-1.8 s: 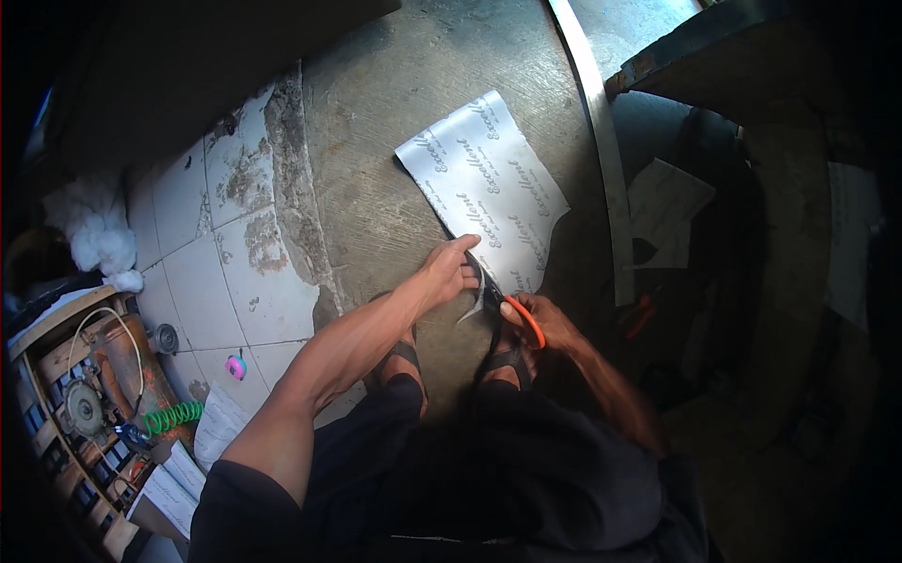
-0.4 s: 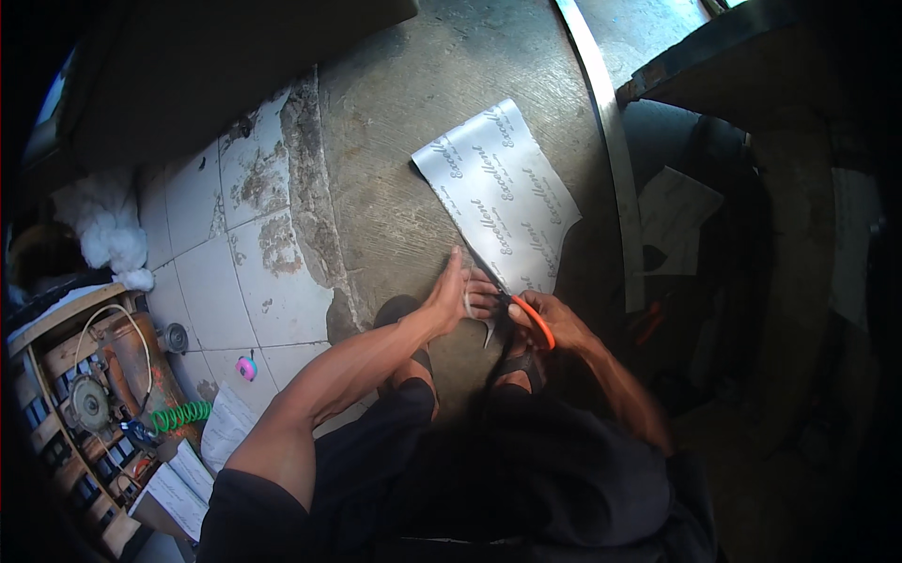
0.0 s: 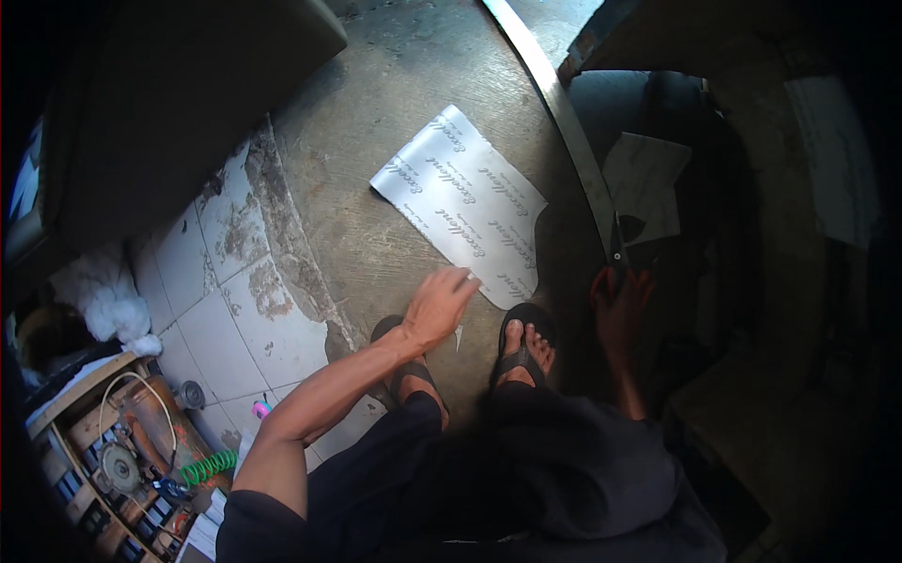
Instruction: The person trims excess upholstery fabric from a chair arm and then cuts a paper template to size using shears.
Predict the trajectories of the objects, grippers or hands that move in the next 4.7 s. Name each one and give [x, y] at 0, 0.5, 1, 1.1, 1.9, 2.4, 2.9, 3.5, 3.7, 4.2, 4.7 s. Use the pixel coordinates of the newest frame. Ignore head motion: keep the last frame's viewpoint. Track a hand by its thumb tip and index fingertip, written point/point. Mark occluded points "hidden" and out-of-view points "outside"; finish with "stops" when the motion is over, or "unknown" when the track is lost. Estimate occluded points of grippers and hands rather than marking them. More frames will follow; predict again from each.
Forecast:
long brown vinyl panel with white printed backing: [462, 205] [473, 200] [454, 178] [455, 178] [458, 176] [456, 176] [459, 178] [461, 177] [453, 176] [457, 177] [463, 181]
left hand: [466, 298]/[474, 282] [482, 298]/[489, 292] [507, 268]/[509, 252] [510, 268]/[511, 253] [510, 254]/[509, 250] [505, 259]/[505, 254] [508, 261]/[508, 256] [506, 273]/[510, 257] [504, 271]/[508, 252] [507, 274]/[515, 244] [507, 271]/[532, 236]
right hand: [603, 291]/[627, 269] [590, 288]/[602, 270] [525, 251]/[533, 245] [529, 253]/[534, 245] [536, 259]/[544, 248] [536, 257]/[544, 248] [536, 258]/[544, 249] [516, 266]/[532, 250] [519, 252]/[524, 248] [514, 252]/[522, 249] [535, 260]/[550, 251]

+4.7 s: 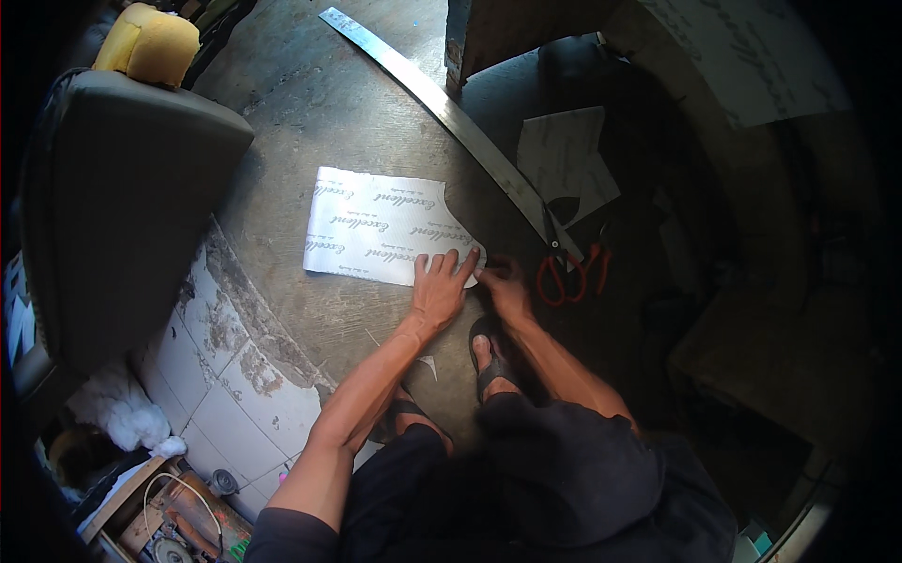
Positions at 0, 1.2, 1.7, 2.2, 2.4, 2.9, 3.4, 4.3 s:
orange-handled shears: [557, 256] [499, 291] [511, 294] [538, 304] [569, 326] stops
long brown vinyl panel with white printed backing: [388, 225] [394, 226] [394, 225] [386, 221] [341, 211] [309, 217] stops
brown vinyl panel with curved end: [565, 156] [565, 156] [565, 156] [565, 156] [565, 156] [565, 156] [478, 290] [575, 254]
left hand: [463, 291]/[473, 251] [483, 270]/[490, 256] [481, 272]/[489, 256] [460, 277]/[468, 264] [402, 281]/[408, 270] [313, 319]/[312, 304] [404, 322]/[403, 296] [360, 340]/[365, 334]
right hand: [482, 273]/[497, 259] [489, 282]/[493, 307] [503, 286]/[504, 305] [528, 309]/[541, 302] [592, 253]/[594, 249] [667, 143]/[677, 150] [564, 242]/[559, 228] [686, 103]/[696, 98]

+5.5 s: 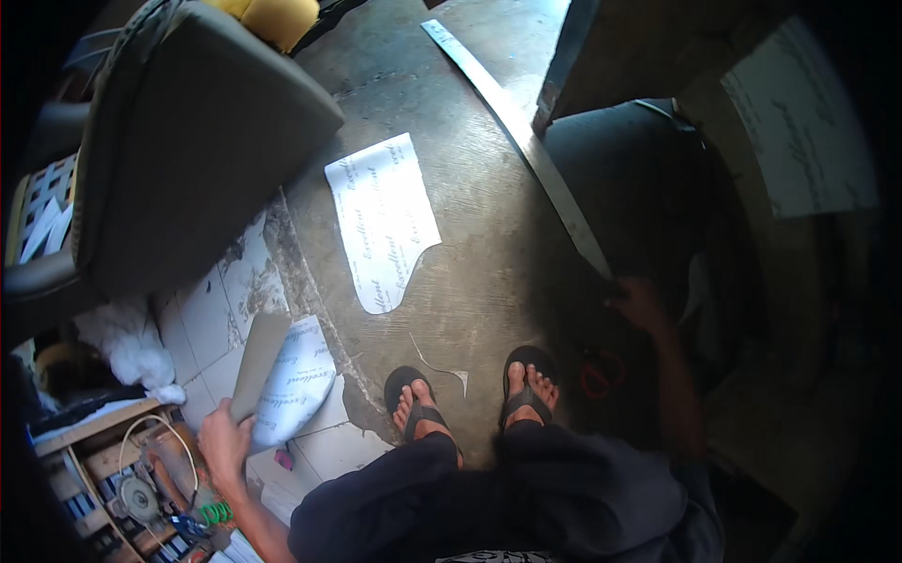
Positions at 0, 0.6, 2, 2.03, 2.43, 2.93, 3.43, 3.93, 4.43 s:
long brown vinyl panel with white printed backing: [382, 220] [377, 225] [352, 263] [351, 265] [352, 265] [327, 281] stops
brown vinyl panel with curved end: [581, 301] [478, 249] [486, 260] [485, 260] [488, 266] [489, 264] [491, 261] [455, 261] [443, 260]
wide vinyl offcut with printed backing: [285, 377] [297, 420] stops
notched vinyl offcut with thin trailing strip: hidden hidden hidden hidden hidden hidden hidden [674, 186] [438, 364]
left hand: [250, 423]/[233, 408] [371, 302]/[350, 285] [306, 325]/[303, 324] [306, 326]/[303, 325] [312, 328]/[308, 327] [276, 330]/[268, 329] [461, 342]/[446, 333] [394, 316]/[393, 317] [407, 367]/[417, 342]
right hand: [605, 308]/[610, 281] [544, 253]/[555, 235] [523, 332]/[521, 327] [521, 334]/[521, 329] [522, 337]/[522, 333] [544, 320]/[545, 311] [656, 214]/[663, 199] [678, 186]/[681, 175] [430, 364]/[417, 323]

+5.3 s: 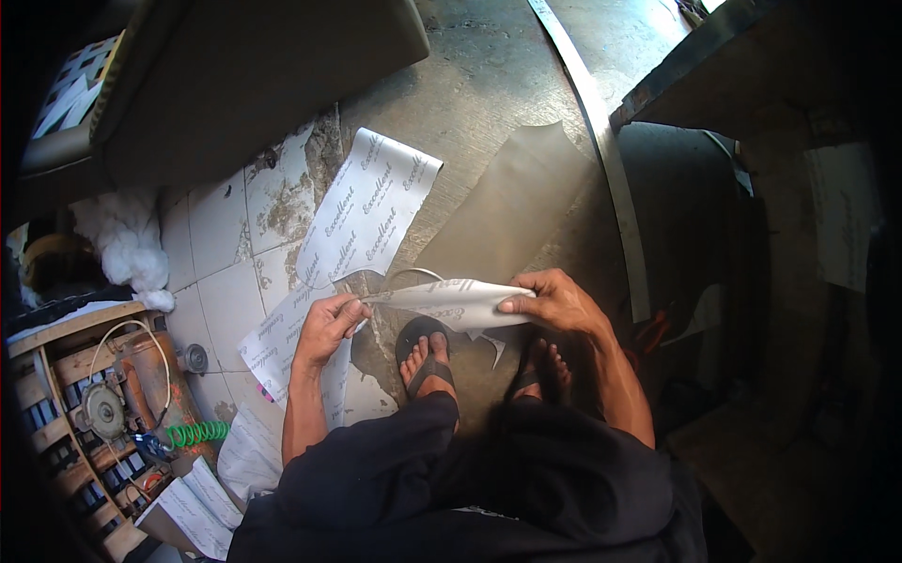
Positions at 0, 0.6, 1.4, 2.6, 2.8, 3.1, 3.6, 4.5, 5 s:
long brown vinyl panel with white printed backing: [369, 204] [369, 204] [369, 204] [371, 206] [374, 201] [371, 197] [352, 192] stops
brown vinyl panel with curved end: [507, 218] [507, 218] [507, 218] [501, 247] [502, 248] [504, 249] [503, 257] [468, 262] [468, 262]
notched vinyl offcut with thin trailing strip: [454, 303] [543, 321] [424, 322] [386, 332] [386, 332] [386, 332] [386, 332] [382, 333] [498, 296]
left hand: [361, 300]/[366, 313] [500, 303]/[488, 271] [392, 327]/[387, 316] [316, 289]/[294, 291] [313, 259]/[305, 261] [286, 229]/[284, 227] [403, 281]/[393, 265] [346, 311]/[339, 302] [499, 310]/[503, 282]
right hand: [505, 304]/[507, 300] [559, 317]/[566, 291] [474, 328]/[481, 306] [508, 288]/[522, 252] [510, 292]/[524, 255] [522, 295]/[530, 263] [542, 291]/[553, 263] [559, 304]/[561, 285] [495, 326]/[501, 274]

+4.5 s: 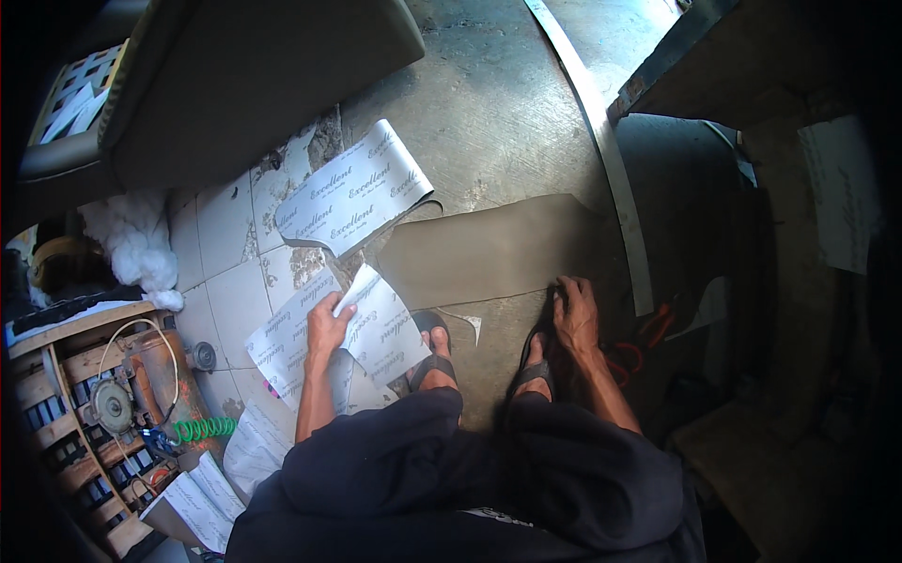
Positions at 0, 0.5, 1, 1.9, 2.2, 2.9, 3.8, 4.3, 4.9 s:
long brown vinyl panel with white printed backing: [354, 190] [354, 190] [354, 190] [354, 190] [354, 190] [354, 190] [394, 172] [420, 235] [438, 262]
wide vinyl offcut with printed backing: [290, 346] [290, 346] [290, 346] [290, 346] [290, 346] [270, 360] [296, 357] stops
notched vinyl offcut with thin trailing strip: [379, 325] [476, 277] [580, 266] [477, 238] [339, 286] [347, 314] stops
left hand: [349, 307]/[342, 299] [493, 300]/[499, 273] [442, 309]/[439, 307] [449, 263]/[439, 253] [330, 328]/[319, 316] [229, 370]/[223, 372] [405, 225]/[391, 204] [246, 270]/[241, 247] [282, 287]/[282, 285]
right hand: [560, 297]/[561, 277] [490, 316]/[497, 265] [632, 248]/[624, 241] [535, 281]/[546, 255] [536, 256]/[545, 223] [533, 251]/[541, 217] [462, 243]/[473, 200] [604, 217]/[593, 209] [584, 222]/[594, 223]

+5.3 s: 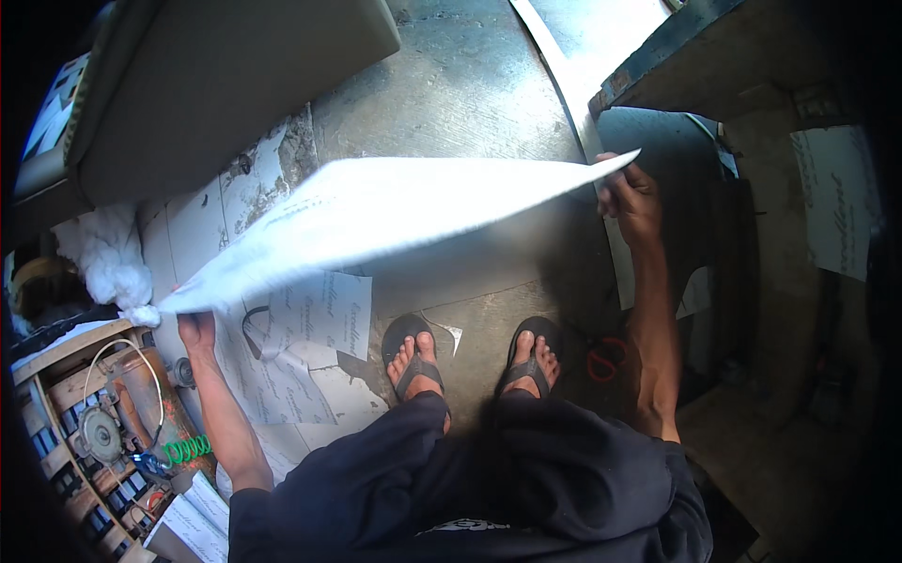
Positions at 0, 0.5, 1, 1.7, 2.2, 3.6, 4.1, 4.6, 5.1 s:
long brown vinyl panel with white printed backing: [402, 211] [414, 249] [403, 254] [412, 258] [414, 260] [451, 224] [461, 216] [469, 213] [471, 211]
notched vinyl offcut with thin trailing strip: [324, 310] [324, 310] [324, 310] [324, 310] [324, 310] [321, 307] [305, 295] [288, 273] [300, 313]
left hand: [180, 300]/[182, 290] [250, 306]/[247, 297] [256, 316]/[251, 311] [254, 319]/[251, 313] [253, 317]/[250, 311] [289, 323]/[267, 315] [301, 286]/[302, 274] [280, 232]/[288, 218] [318, 247]/[322, 225]
right hand: [603, 171]/[593, 166] [567, 220]/[570, 207] [564, 221]/[571, 207] [566, 227]/[572, 211] [564, 230]/[570, 210] [502, 184]/[504, 178] [518, 181]/[516, 177] [530, 177]/[528, 175] [531, 178]/[532, 174]

